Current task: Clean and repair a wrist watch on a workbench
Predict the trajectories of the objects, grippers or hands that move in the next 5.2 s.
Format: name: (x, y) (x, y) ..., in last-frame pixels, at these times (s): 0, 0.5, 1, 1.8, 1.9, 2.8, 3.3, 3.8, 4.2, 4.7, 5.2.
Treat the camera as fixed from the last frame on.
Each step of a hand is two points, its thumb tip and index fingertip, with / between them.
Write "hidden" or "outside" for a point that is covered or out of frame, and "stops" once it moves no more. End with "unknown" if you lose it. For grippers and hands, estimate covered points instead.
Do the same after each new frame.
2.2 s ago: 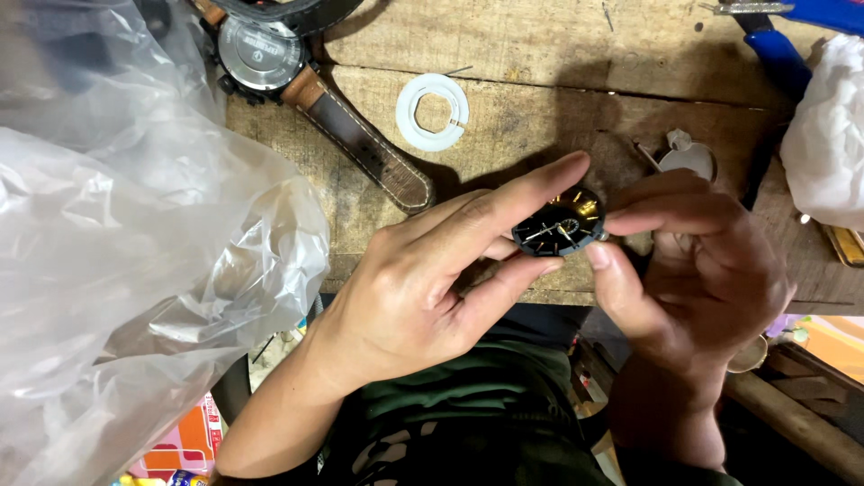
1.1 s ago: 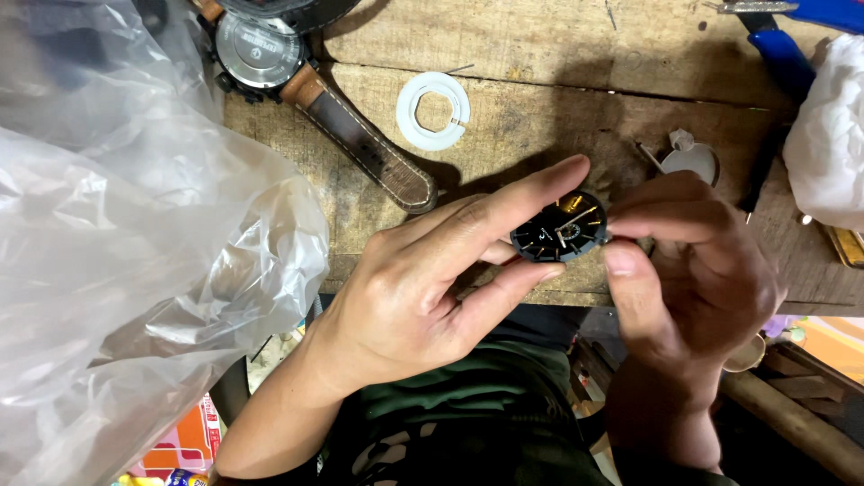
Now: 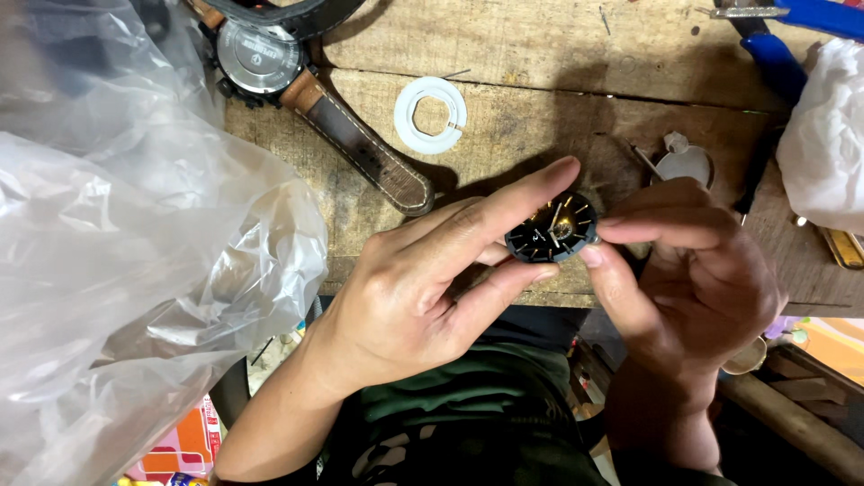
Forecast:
black watch dial with movement: (551, 228) (553, 230) (555, 223) (568, 210) (566, 213) (563, 225) (565, 244) (585, 224) (606, 232) (606, 237) (603, 240)
left hand: (546, 270)/(548, 175) (549, 271)/(552, 184) (553, 267)/(551, 156) (543, 266)/(561, 183) (548, 270)/(563, 183) (536, 275)/(578, 171) (525, 284)/(573, 181) (531, 265)/(563, 155) (547, 258)/(551, 225) (557, 254)/(541, 235) (548, 265)/(547, 227)
right hand: (586, 240)/(619, 229) (592, 245)/(619, 224) (586, 245)/(611, 225) (577, 247)/(608, 231) (583, 247)/(615, 233) (541, 269)/(574, 261) (567, 271)/(603, 195) (554, 262)/(624, 190) (557, 258)/(653, 199) (553, 268)/(654, 206) (546, 272)/(642, 210)

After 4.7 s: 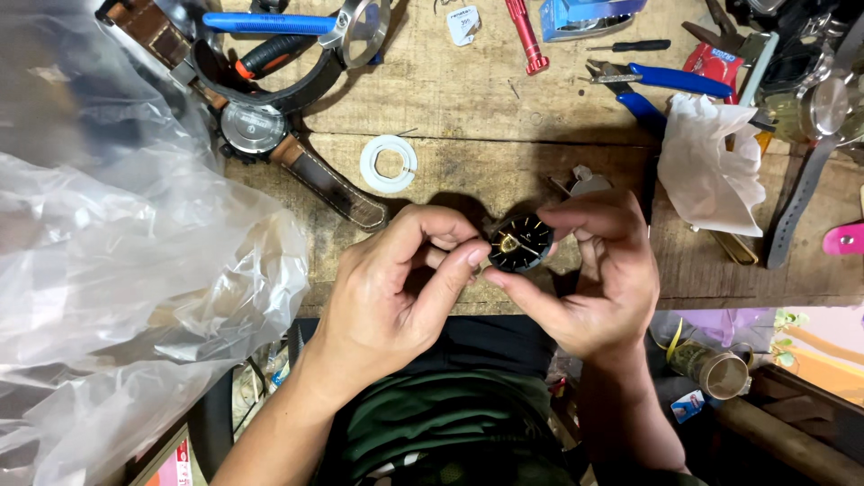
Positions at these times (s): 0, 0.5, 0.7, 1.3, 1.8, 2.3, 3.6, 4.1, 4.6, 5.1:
black watch dial with movement: (520, 242) (517, 243) (516, 245) (513, 246) (517, 237) (522, 234) (521, 239) (524, 238) (519, 237) (473, 245)
left hand: (479, 254)/(467, 241) (471, 260)/(470, 234) (471, 256)/(468, 240) (471, 249)/(466, 253) (477, 256)/(468, 255) (485, 264)/(482, 248) (478, 269)/(478, 263) (487, 277)/(482, 251) (504, 286)/(495, 202) (493, 298)/(477, 202)
right hand: (491, 274)/(554, 217) (485, 278)/(545, 221) (485, 278)/(545, 221) (483, 282)/(543, 223) (496, 264)/(539, 203) (505, 262)/(544, 199) (503, 263)/(533, 207) (502, 264)/(543, 204) (503, 265)/(538, 206) (506, 276)/(556, 231)

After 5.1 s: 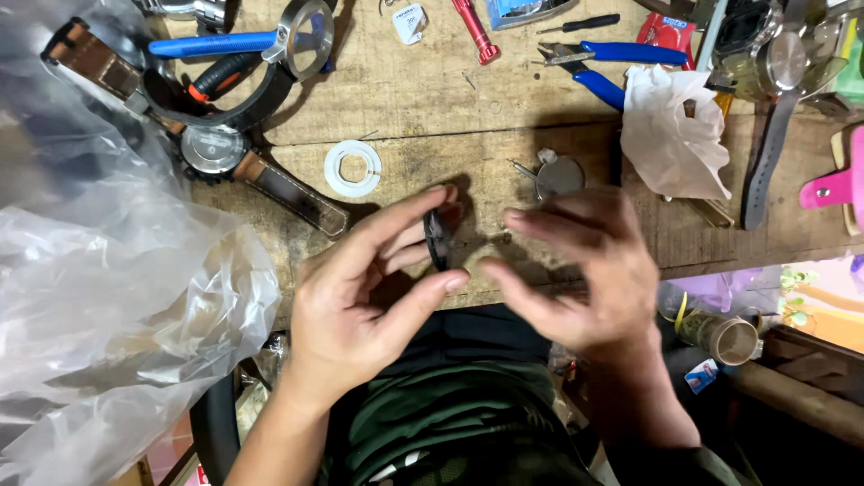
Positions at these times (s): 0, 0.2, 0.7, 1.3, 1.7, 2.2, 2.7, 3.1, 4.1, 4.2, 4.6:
black watch dial with movement: (436, 239) (438, 247) (432, 260) (435, 270) (432, 268) (439, 267) (436, 266) (435, 266) (444, 245) (449, 240) (466, 232)
tiny metal pin tool: hidden hidden (502, 230) (451, 261) (442, 265) (483, 242) (456, 259) (451, 261) hidden hidden hidden
left hand: (462, 288)/(435, 196) (461, 296)/(439, 205) (444, 315)/(430, 224) (447, 324)/(437, 230) (444, 325)/(437, 227) (453, 322)/(440, 234) (456, 314)/(432, 238) (450, 308)/(434, 239) (465, 274)/(434, 210) (463, 259)/(432, 201) (477, 249)/(396, 172)
right hand: (481, 266)/(521, 216) (528, 249)/(532, 228) (514, 232)/(521, 235) (465, 261)/(471, 250) (456, 268)/(461, 257) (505, 239)/(500, 245) (471, 265)/(474, 255) (461, 270)/(467, 265) (455, 264)/(455, 235) (469, 251)/(465, 225) (510, 234)/(485, 223)

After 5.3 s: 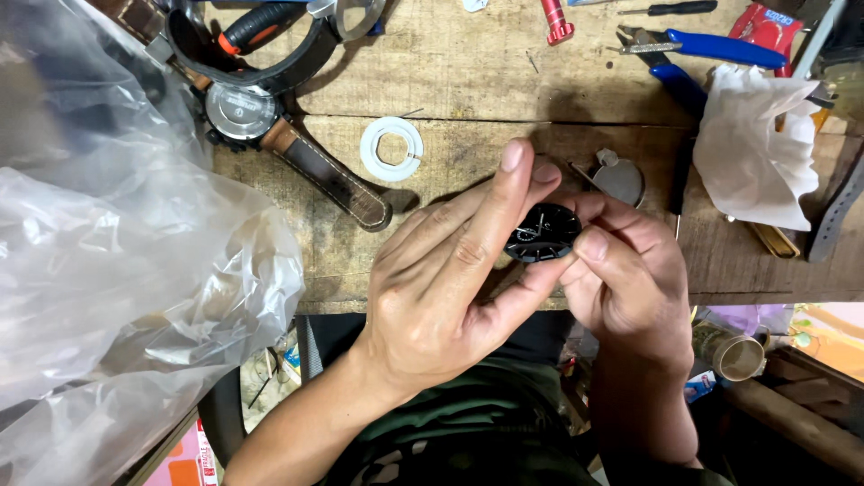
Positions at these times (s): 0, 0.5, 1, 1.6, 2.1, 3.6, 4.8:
left hand: (560, 245)/(517, 168) (563, 251)/(514, 165) (566, 252)/(519, 165) (562, 255)/(529, 181) (576, 265)/(562, 231) (581, 272)/(562, 249) (582, 268)/(553, 241)
right hand: (585, 238)/(550, 219) (582, 236)/(552, 216) (581, 237)/(548, 213) (585, 232)/(554, 209) (587, 232)/(558, 210) (581, 230)/(557, 208) (582, 228)/(561, 200)

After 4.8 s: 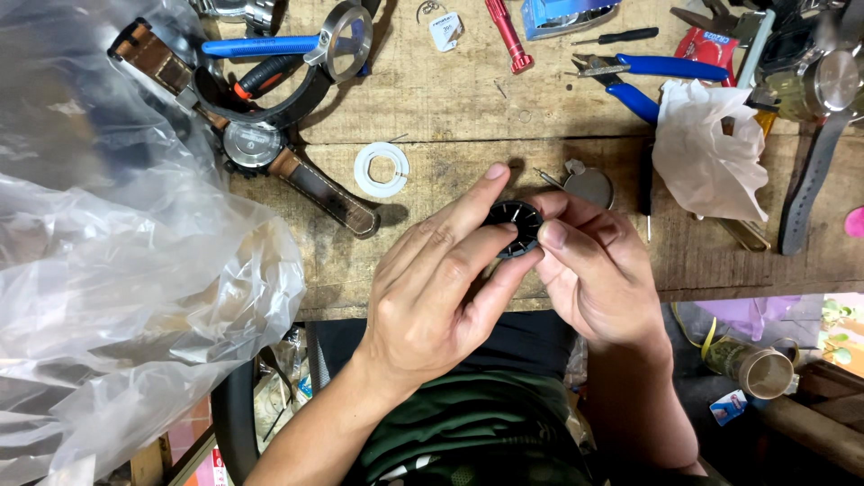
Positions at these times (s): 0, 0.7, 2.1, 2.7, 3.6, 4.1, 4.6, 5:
black watch dial with movement: (510, 228) (510, 229) (517, 233) (517, 234) (520, 237) stops
left hand: (535, 256)/(507, 233) (533, 258)/(509, 245) (544, 264)/(498, 207) (547, 266)/(499, 207) (546, 266)/(500, 211) (540, 262)/(510, 213) stops
right hand: (547, 228)/(528, 205) (545, 229)/(530, 210) (557, 228)/(524, 212) (559, 229)/(521, 208) (569, 237)/(526, 209) (536, 248)/(525, 226) (524, 256)/(527, 224) (536, 245)/(526, 230)

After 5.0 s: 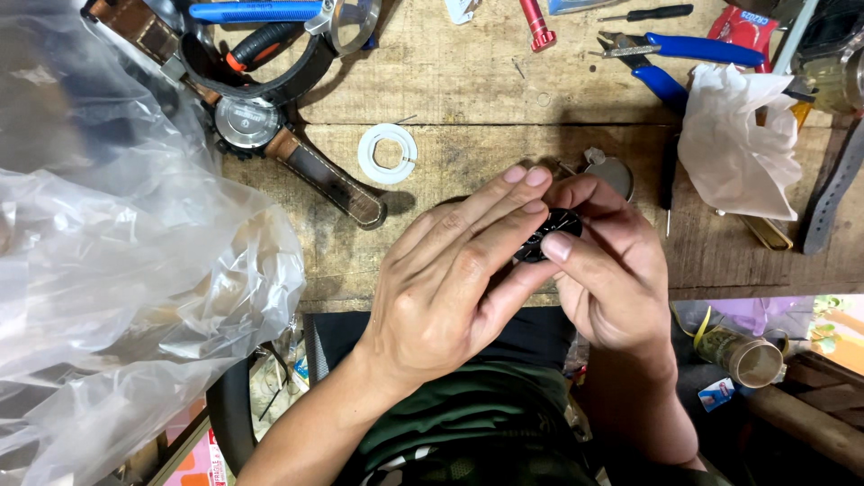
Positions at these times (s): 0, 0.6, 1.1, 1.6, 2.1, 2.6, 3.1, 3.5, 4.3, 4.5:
right hand: (556, 238)/(545, 222) (543, 239)/(543, 224) (545, 249)/(545, 223) (556, 241)/(551, 213) (579, 240)/(557, 205) (555, 242)/(546, 253) (556, 235)/(549, 216) (542, 247)/(542, 230) (589, 243)/(558, 207) (593, 236)/(562, 210)

